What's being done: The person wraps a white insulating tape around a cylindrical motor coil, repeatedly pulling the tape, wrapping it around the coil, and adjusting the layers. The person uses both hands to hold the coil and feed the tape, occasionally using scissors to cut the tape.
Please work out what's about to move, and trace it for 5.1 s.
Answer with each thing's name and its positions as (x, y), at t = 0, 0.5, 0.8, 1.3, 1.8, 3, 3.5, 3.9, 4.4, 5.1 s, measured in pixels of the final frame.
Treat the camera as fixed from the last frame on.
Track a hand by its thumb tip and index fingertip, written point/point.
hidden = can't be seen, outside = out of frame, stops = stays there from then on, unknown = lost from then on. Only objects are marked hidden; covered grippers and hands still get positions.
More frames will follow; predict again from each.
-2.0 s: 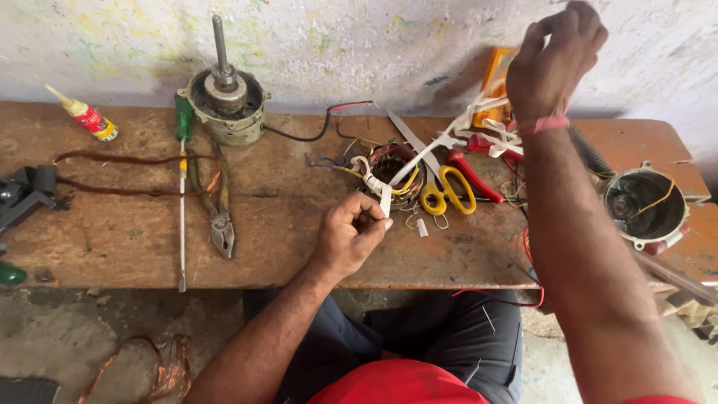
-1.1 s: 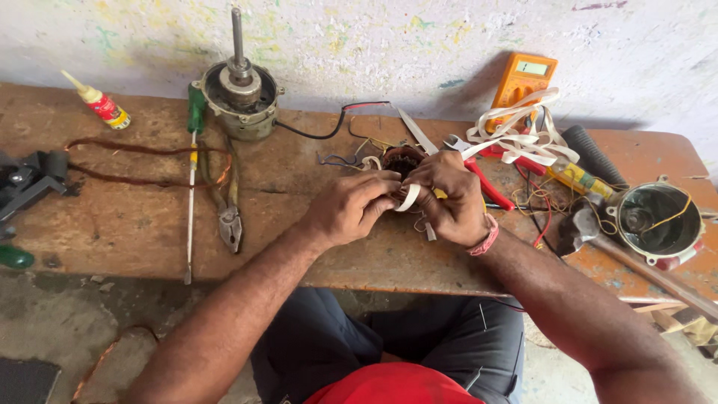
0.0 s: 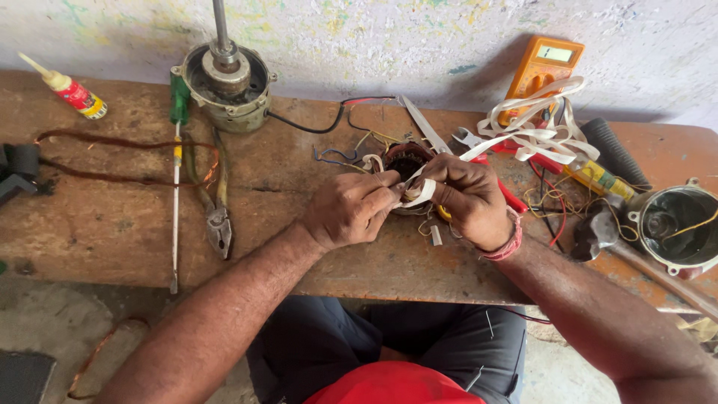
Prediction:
white insulating tape: (466, 156) (469, 156) (473, 154) (460, 159) (453, 163) (479, 146) (477, 168) (439, 151) (434, 142) (438, 138)
left hand: (393, 201)/(397, 194) (397, 193)/(402, 182) (392, 192)/(397, 184) (401, 196)/(393, 190) (400, 202)/(391, 189) (428, 185)/(427, 157) (475, 169)/(461, 163) (407, 211)/(410, 186) (407, 196)/(400, 194) (401, 216)/(401, 190)
right hand: (426, 186)/(419, 191) (414, 195)/(417, 191) (415, 200)/(416, 193) (401, 238)/(393, 224) (429, 193)/(420, 175) (512, 130)/(501, 137) (430, 189)/(434, 175) (435, 154)/(426, 146) (425, 148)/(416, 140) (426, 145)/(418, 141)

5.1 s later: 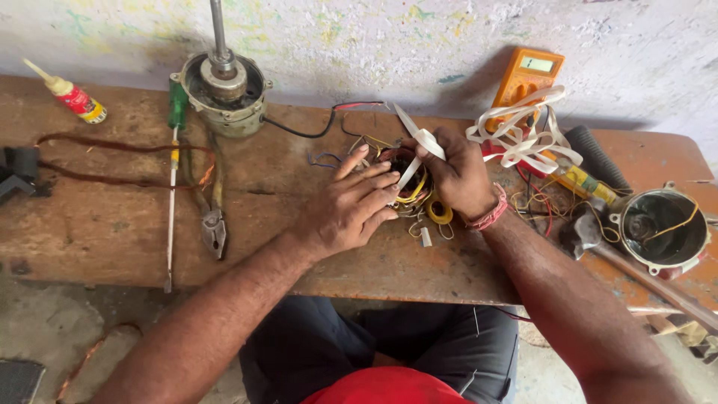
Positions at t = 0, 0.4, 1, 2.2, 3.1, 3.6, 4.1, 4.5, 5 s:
white insulating tape: (429, 141) (432, 139) (436, 137) (443, 147) (468, 188) stops
left hand: (393, 216)/(393, 191) (389, 205)/(395, 191) (394, 222)/(394, 192) (387, 209)/(388, 190) (383, 203)/(392, 183) (384, 197)/(392, 189) (383, 199)/(392, 192) (383, 200)/(395, 186) (377, 196)/(393, 191)
right hand: (418, 149)/(410, 145) (422, 145)/(415, 143) (424, 143)/(418, 140) (430, 150)/(426, 144) (406, 245)/(397, 224) (401, 244)/(394, 228) (402, 236)/(401, 229) (395, 232)/(399, 224) (400, 228)/(405, 225)

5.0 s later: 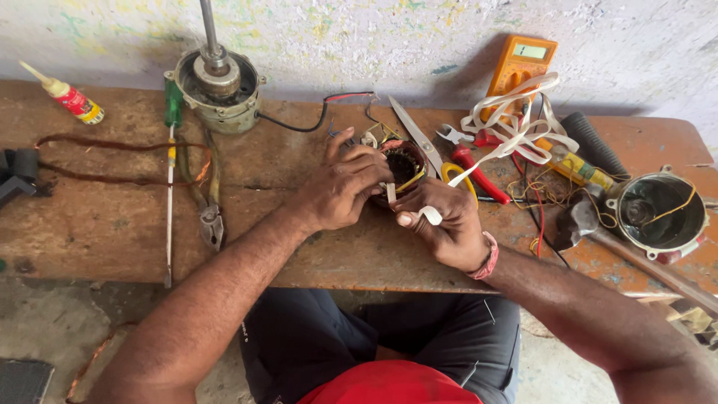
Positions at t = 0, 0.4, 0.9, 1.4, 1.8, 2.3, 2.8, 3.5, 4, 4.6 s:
white insulating tape: (460, 177) (459, 177) (479, 189) (467, 212) (416, 211) (337, 127) (365, 188) (348, 213) (340, 212) (366, 191)
left hand: (374, 189)/(390, 183) (376, 190)/(399, 164) (364, 277)/(361, 262) (291, 236)/(282, 197) (378, 236)/(387, 231) (134, 153)/(151, 166) (367, 219)/(395, 201) (282, 157)/(292, 150) (410, 233)/(427, 211) (397, 225)/(366, 238)
right hand: (397, 218)/(402, 215) (403, 231)/(393, 215) (602, 88)/(616, 90) (644, 66)/(657, 70) (460, 125)/(473, 117) (667, 70)/(668, 88) (415, 244)/(394, 242) (508, 229)/(477, 203) (395, 260)/(387, 223) (396, 263)/(404, 254)

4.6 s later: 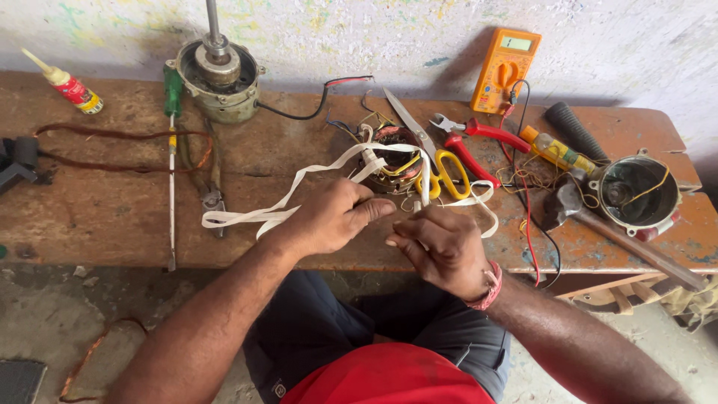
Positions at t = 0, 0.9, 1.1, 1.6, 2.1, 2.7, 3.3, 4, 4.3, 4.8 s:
white insulating tape: (361, 174) (363, 174) (362, 174) (359, 177) (360, 176) (359, 176) (355, 210) (371, 212) (371, 212) (387, 189)
left hand: (392, 206)/(362, 222) (332, 158)/(311, 186) (332, 159)/(310, 189) (333, 160)/(308, 188) (336, 164)/(312, 193) (335, 170)/(324, 158) (336, 164)/(338, 159) (362, 197)/(346, 173) (359, 195)/(351, 179) (388, 214)/(380, 204)
right hand: (392, 241)/(400, 232) (411, 206)/(415, 210) (410, 203)/(416, 206) (403, 211)/(406, 213) (392, 205)/(400, 211) (409, 187)/(426, 175) (389, 254)/(392, 249) (390, 157)/(380, 151) (383, 158)/(379, 154) (485, 103)/(482, 82)

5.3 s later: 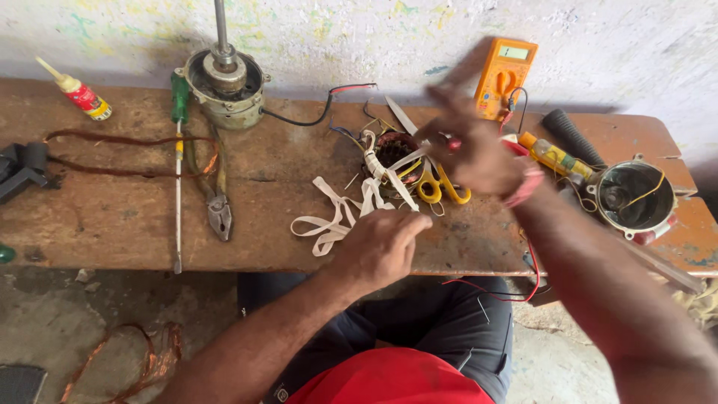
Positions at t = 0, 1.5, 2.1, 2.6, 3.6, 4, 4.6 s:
white insulating tape: (379, 193) (406, 183) (448, 199) (457, 177) (443, 182) (445, 164) (444, 163)
left hand: (413, 237)/(425, 225) (415, 259)/(426, 251) (387, 174)/(397, 151) (396, 176)/(395, 163) (399, 177)/(396, 170) (394, 172)/(400, 162) (395, 172)/(396, 163)
right hand: (433, 157)/(427, 143) (484, 161)/(493, 136) (423, 145)/(424, 146) (431, 145)/(427, 149) (418, 181)/(422, 177) (397, 212)/(401, 200) (394, 216)/(393, 202)

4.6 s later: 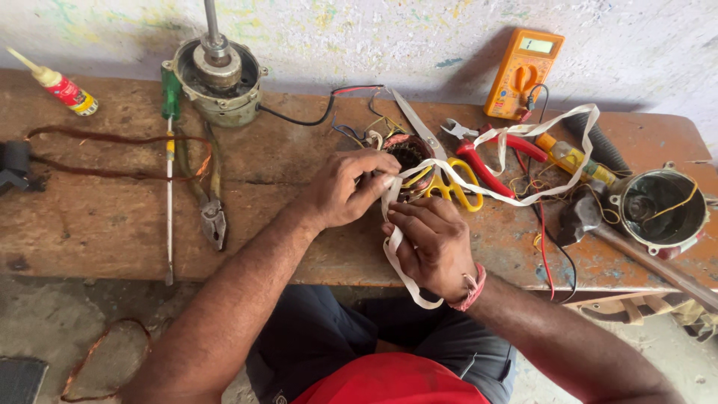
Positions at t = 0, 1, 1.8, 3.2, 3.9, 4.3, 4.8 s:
white insulating tape: (447, 171) (396, 181) (393, 187) (392, 183) (428, 134) (414, 142) (460, 125)
left hand: (392, 179)/(394, 169) (393, 187)/(386, 174) (390, 190)/(386, 174) (404, 215)/(377, 208) (392, 220)/(385, 217) (394, 209)/(381, 210) (387, 196)/(381, 196)
right hand: (391, 228)/(389, 213) (412, 173)/(410, 165) (414, 170)/(404, 161) (406, 170)/(404, 169) (474, 94)/(470, 87) (431, 136)/(425, 134) (406, 167)/(406, 164)

